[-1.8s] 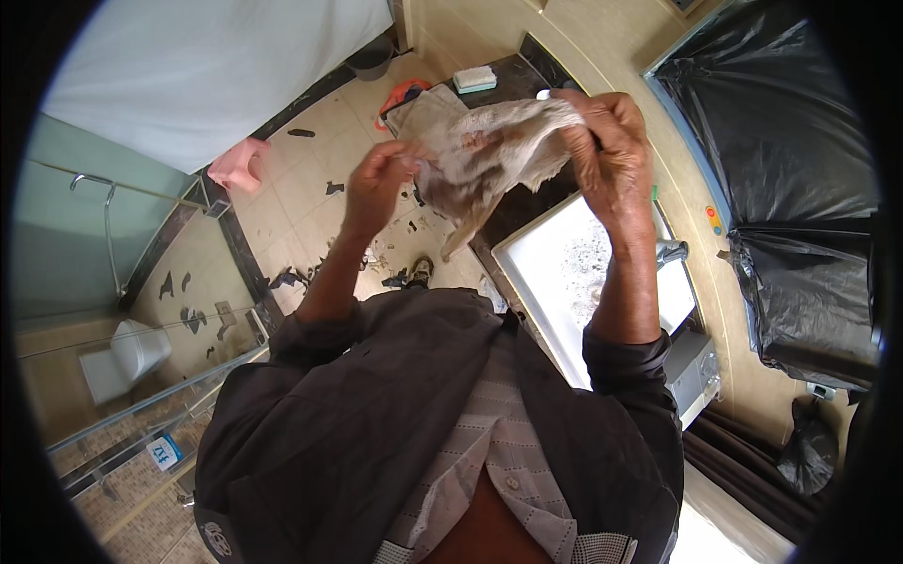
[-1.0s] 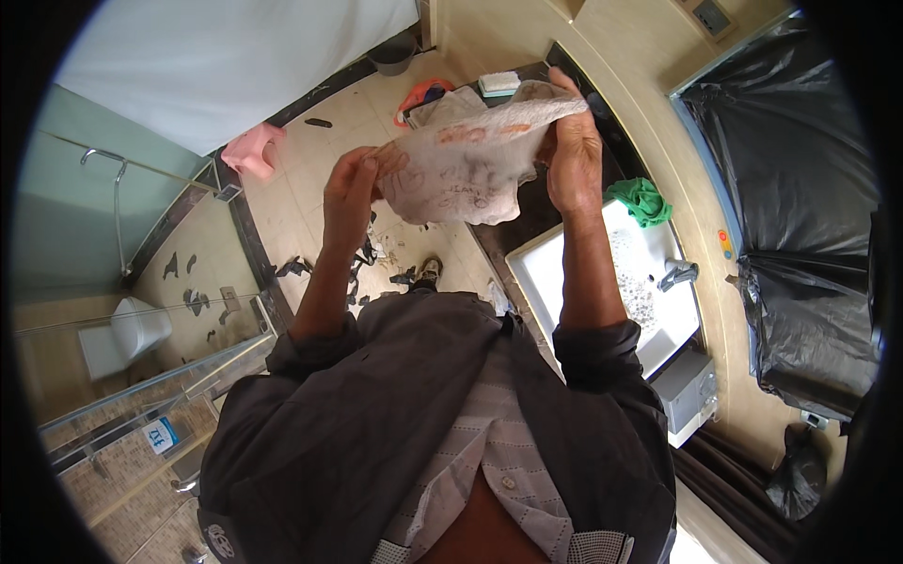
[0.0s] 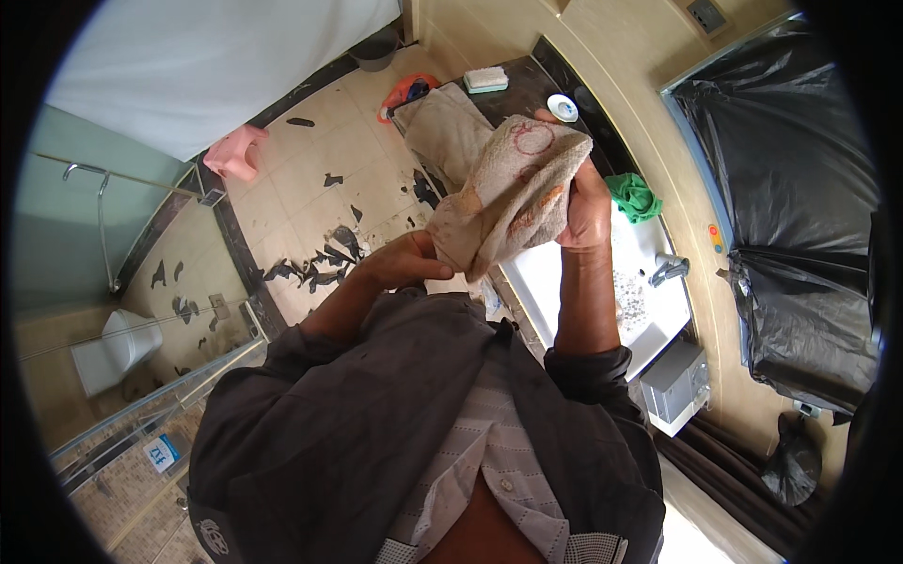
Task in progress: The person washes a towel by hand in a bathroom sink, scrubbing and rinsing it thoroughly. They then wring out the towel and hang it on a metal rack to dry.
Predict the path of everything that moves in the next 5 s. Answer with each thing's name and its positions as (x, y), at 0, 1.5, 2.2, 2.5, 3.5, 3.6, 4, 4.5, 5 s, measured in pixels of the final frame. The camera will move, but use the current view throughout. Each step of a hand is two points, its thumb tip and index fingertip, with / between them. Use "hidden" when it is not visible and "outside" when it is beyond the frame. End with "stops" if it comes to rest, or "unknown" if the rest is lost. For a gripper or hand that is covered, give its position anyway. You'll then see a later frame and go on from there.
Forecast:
beige towel with orange pattern: (511, 195) (475, 163) (446, 184) (433, 192) (446, 147) (447, 156) (466, 134) (469, 134) (473, 131)
left hand: (446, 276)/(466, 250) (361, 166)/(366, 142) (329, 126)/(336, 117) (322, 117)/(332, 114) (364, 148)/(373, 145) (366, 160)/(372, 157) (417, 89)/(420, 85) (418, 145)/(424, 137) (433, 137)/(439, 131)
right hand: (585, 143)/(541, 117) (588, 146)/(594, 128) (533, 233)/(544, 224) (530, 231)/(541, 227) (469, 247)/(474, 249) (464, 249)/(470, 251) (544, 170)/(552, 171) (481, 194)/(500, 183) (498, 178)/(503, 168)

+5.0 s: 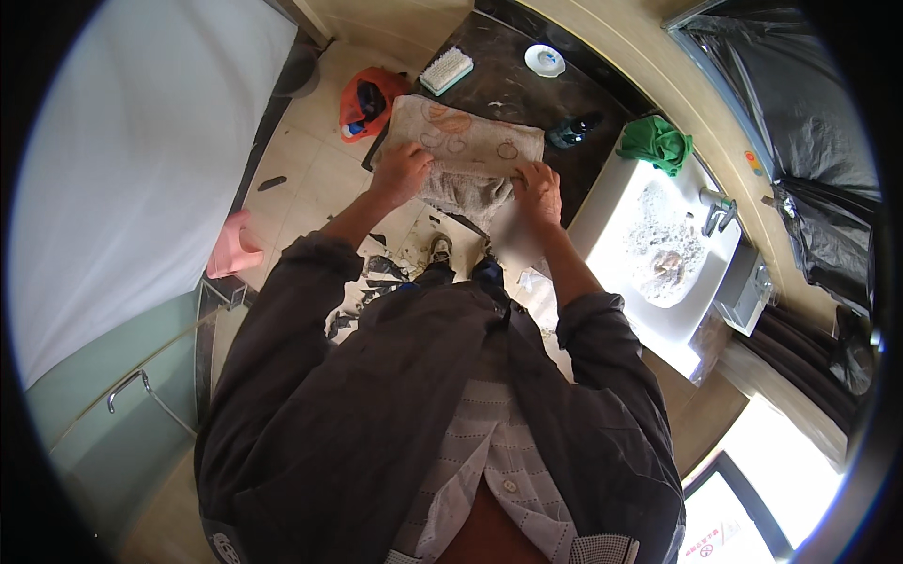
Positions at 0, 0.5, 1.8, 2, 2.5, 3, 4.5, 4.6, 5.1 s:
beige towel with orange pattern: (466, 141) (435, 145) (354, 263) (385, 251) (378, 228) (486, 81) (504, 90) stops
plain beige towel: (467, 193) (467, 193) (458, 177) (476, 171) (498, 181) (519, 220) (564, 194) (551, 191) (489, 189)
left hand: (427, 168)/(429, 158) (412, 135)/(413, 128) (346, 255)/(356, 247) (372, 235)/(360, 224) (382, 212)/(379, 174) (490, 67)/(492, 46) (538, 162)/(549, 132) (522, 158)/(532, 128) (470, 151)/(498, 117)
right hand: (517, 182)/(519, 168) (517, 118)/(515, 107) (429, 157)/(427, 139) (438, 186)/(433, 170) (502, 171)/(510, 151) (518, 218)/(523, 201) (530, 198)/(550, 158) (531, 198)/(554, 158) (526, 173)/(548, 141)

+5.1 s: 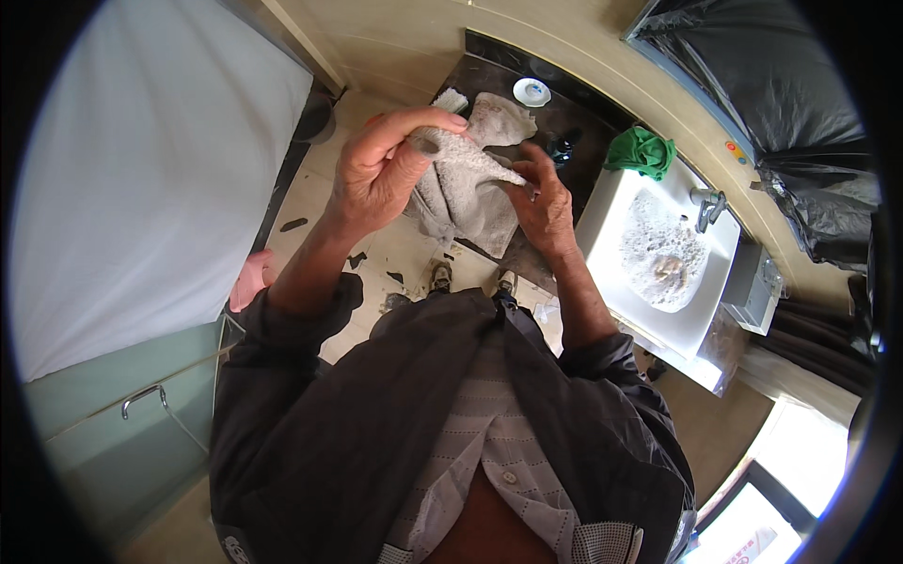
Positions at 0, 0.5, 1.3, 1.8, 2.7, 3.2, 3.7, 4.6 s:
plain beige towel: (459, 180) (415, 129) (453, 106) (435, 197) (457, 192) (458, 189) (454, 183) (459, 189)
left hand: (432, 143)/(454, 121) (350, 83)/(366, 66) (380, 69)/(393, 64) (361, 208)/(371, 208) (395, 204)/(393, 215) (401, 203)/(402, 214) (403, 173)/(399, 177) (401, 192)/(399, 187)
right hand: (511, 185)/(526, 154) (558, 136)/(563, 125) (593, 116)/(595, 106) (499, 271)/(500, 264) (509, 236)/(522, 239) (502, 237)/(507, 243) (516, 219)/(510, 222) (499, 242)/(520, 235)

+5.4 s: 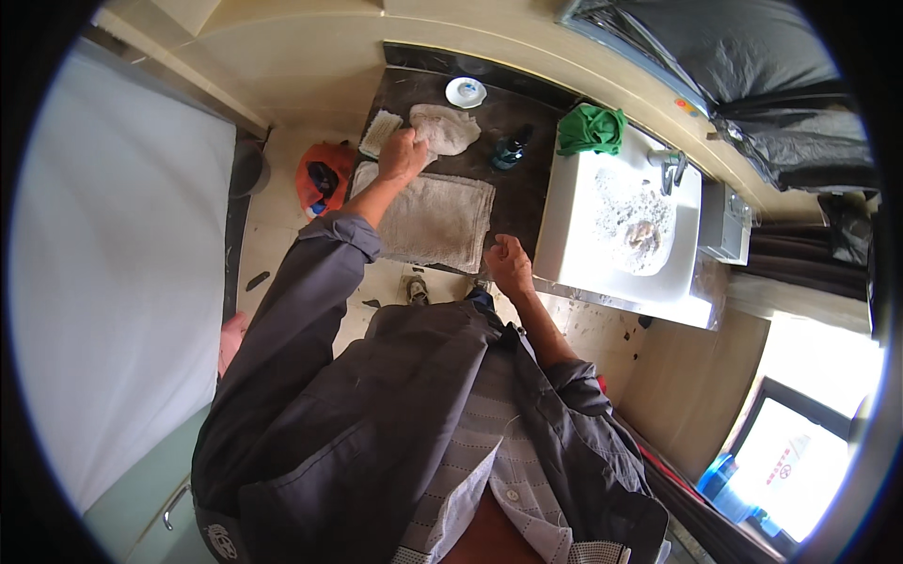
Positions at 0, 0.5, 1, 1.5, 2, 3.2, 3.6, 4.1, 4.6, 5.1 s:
beige towel with orange pattern: (442, 130) (417, 170) (421, 217) (432, 262) (420, 168) (419, 213) (423, 214) stops
wet soapy beige towel: (643, 237) (643, 237) (643, 237) (643, 237) (643, 237) (643, 237) (643, 237) (643, 237) (643, 237) (624, 234)
left hand: (428, 141)/(414, 140) (439, 140)/(453, 126) (395, 200)/(409, 182) (355, 264)/(349, 251) (343, 184)/(343, 172) (376, 229)/(378, 212) (419, 220)/(421, 188) (417, 221)/(420, 187) (458, 217)/(463, 186) (608, 247)/(603, 226)
right hand: (489, 251)/(500, 237) (512, 172)/(514, 130) (498, 222)/(490, 213) (510, 243)/(505, 234) (512, 192)/(509, 177) (453, 254)/(462, 227) (432, 237)/(440, 203) (465, 252)/(478, 220) (595, 242)/(601, 231) (614, 235)/(617, 218)

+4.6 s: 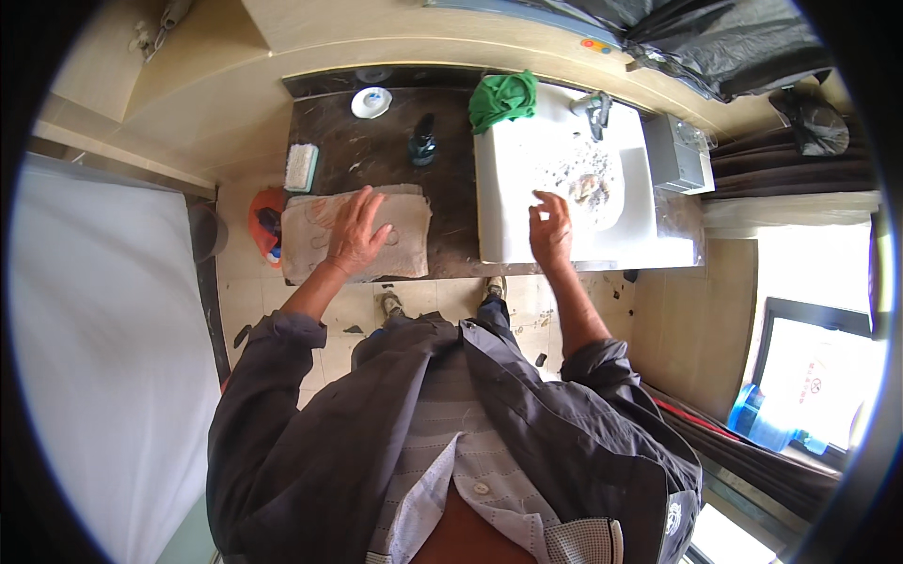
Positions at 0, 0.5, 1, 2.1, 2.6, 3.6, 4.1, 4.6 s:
wet soapy beige towel: (590, 190) (571, 194) (555, 194) (559, 194) (571, 189) (546, 190) (563, 183) (558, 192)
left hand: (387, 227)/(381, 195) (550, 213)/(539, 193) (537, 168)/(554, 180) (544, 184)/(522, 172) (550, 174)/(558, 170) (550, 192)/(528, 200) (523, 172)/(544, 187) (532, 180)/(502, 178)
right hand: (534, 211)/(537, 199) (561, 199)/(560, 181) (577, 183)/(571, 194) (573, 191)/(566, 165) (563, 205)/(554, 199) (557, 195)/(547, 187) (561, 190)/(557, 184) (577, 175)/(585, 156)

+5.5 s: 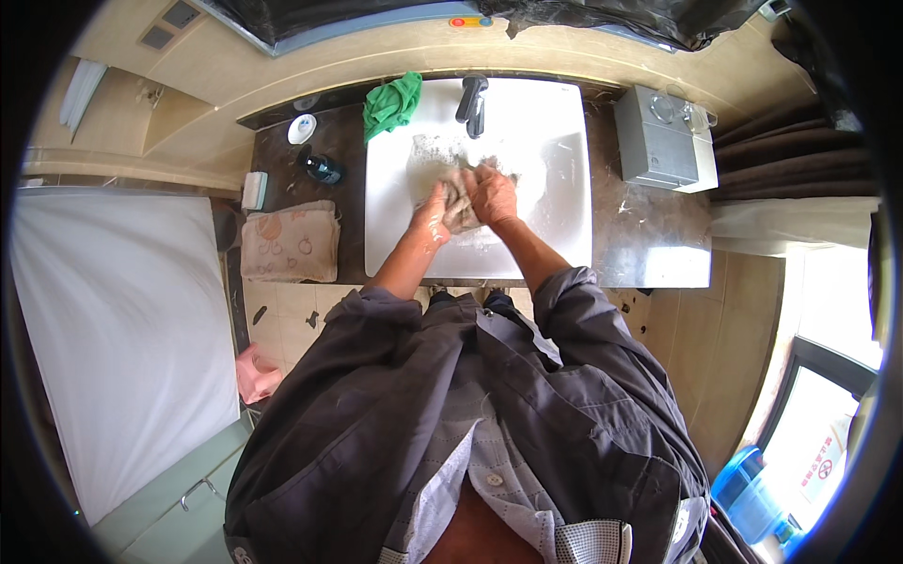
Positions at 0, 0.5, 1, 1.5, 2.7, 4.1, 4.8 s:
left hand: (437, 176)/(453, 179) (434, 199)/(412, 189) (423, 172)/(454, 175) (436, 183)/(442, 188) (445, 190)/(446, 199) (451, 184)/(457, 198) (456, 176)/(460, 176)
right hand: (461, 174)/(474, 181) (492, 189)/(494, 171) (401, 229)/(411, 222) (496, 185)/(509, 185) (502, 186)/(517, 184) (479, 201)/(489, 195) (471, 196)/(477, 206)

